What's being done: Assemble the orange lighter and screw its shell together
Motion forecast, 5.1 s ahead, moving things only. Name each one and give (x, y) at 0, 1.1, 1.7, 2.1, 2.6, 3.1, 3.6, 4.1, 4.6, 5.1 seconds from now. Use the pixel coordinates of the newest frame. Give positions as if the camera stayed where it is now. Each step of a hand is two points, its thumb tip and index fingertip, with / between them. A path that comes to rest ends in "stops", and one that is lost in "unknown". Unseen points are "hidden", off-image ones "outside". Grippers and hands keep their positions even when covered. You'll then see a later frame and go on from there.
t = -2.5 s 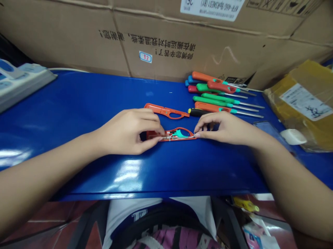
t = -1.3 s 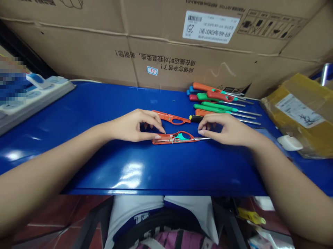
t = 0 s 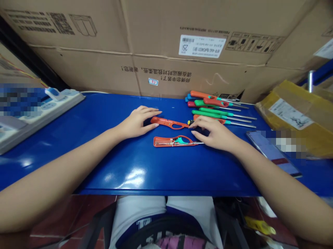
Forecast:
orange lighter body with metal nozzle: (174, 142) (174, 142) (174, 143) (173, 143) (173, 144) (173, 143) (174, 140) (176, 139) (179, 132) (179, 133)
orange lighter shell half: (170, 123) (177, 133) (174, 139) (173, 140) (173, 140) (173, 140) (174, 137) (176, 137) (179, 130) (179, 131)
left hand: (159, 125)/(163, 115) (168, 128)/(170, 131) (166, 146)/(171, 137) (163, 147)/(167, 139) (165, 148)/(168, 140) (166, 148)/(168, 143) (168, 144)/(169, 135) (171, 143)/(166, 143) (168, 136)/(170, 132) (173, 131)/(174, 129)
right hand: (194, 132)/(189, 130) (187, 142)/(185, 129) (184, 146)/(182, 138) (182, 147)/(179, 139) (182, 147)/(179, 138) (183, 145)/(178, 136) (188, 142)/(181, 137) (187, 140)/(187, 140) (193, 135)/(192, 135) (189, 138)/(182, 129)

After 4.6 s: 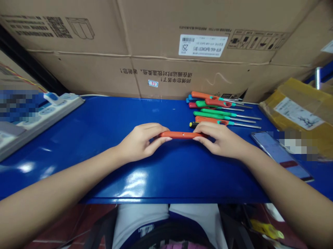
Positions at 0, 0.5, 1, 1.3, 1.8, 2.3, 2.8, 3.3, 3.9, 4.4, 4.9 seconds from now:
orange lighter body with metal nozzle: (181, 136) (181, 136) (181, 142) (179, 143) (177, 139) (164, 127) (161, 124) (169, 135) (170, 137) (170, 135) (175, 137)
orange lighter shell half: (181, 133) (181, 134) (181, 140) (179, 142) (177, 138) (164, 127) (161, 124) (169, 135) (170, 137) (170, 135) hidden
left hand: (170, 140)/(171, 135) (174, 135)/(176, 132) (176, 147)/(179, 140) (177, 147)/(181, 142) (172, 143)/(177, 138) (165, 130)/(164, 127) (163, 124)/(160, 126) (171, 135)/(168, 135) (173, 138)/(171, 141) (170, 139)/(172, 133) (168, 142)/(171, 132)
right hand: (196, 138)/(194, 138) (192, 141)/(184, 132) (190, 145)/(182, 142) (185, 147)/(178, 145) (193, 144)/(189, 145) (200, 133)/(196, 125) (205, 125)/(203, 126) (192, 140)/(189, 139) (193, 140)/(192, 142) (192, 138)/(192, 138) (195, 138)/(202, 137)

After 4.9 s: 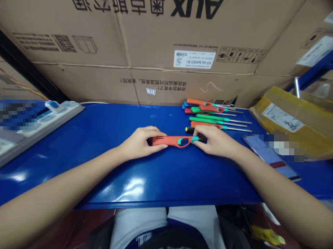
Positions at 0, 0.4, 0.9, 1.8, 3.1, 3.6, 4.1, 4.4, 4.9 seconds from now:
orange lighter body with metal nozzle: (172, 141) (173, 146) (175, 148) (176, 149) (184, 152) stops
black and yellow screwdriver: (191, 130) (197, 129) (201, 122) (185, 110) (199, 121) (196, 125) (194, 132) (192, 133) (191, 134)
left hand: (165, 147)/(168, 137) (163, 151)/(168, 141) (164, 152)/(169, 144) (163, 157)/(169, 147) (173, 149)/(174, 149) (172, 151)/(173, 152) (178, 167)/(180, 151) stops
right hand: (191, 142)/(197, 141) (193, 132)/(191, 125) (195, 127)/(196, 119) (181, 112)/(182, 109) (207, 104)/(204, 111) (198, 119)/(201, 117) (190, 131)/(194, 125) (186, 134)/(190, 127) (185, 136)/(190, 128)

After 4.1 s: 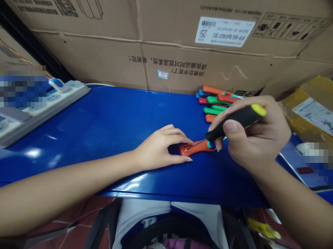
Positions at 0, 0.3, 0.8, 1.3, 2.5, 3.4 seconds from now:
black and yellow screwdriver: (229, 124) (224, 126) (223, 127) (222, 127) (215, 128) (215, 127)
right hand: (221, 123)/(226, 115) (213, 126)/(219, 117) (212, 129)/(219, 119) (211, 128)/(218, 118) (212, 134)/(214, 101) (228, 127)/(213, 100)

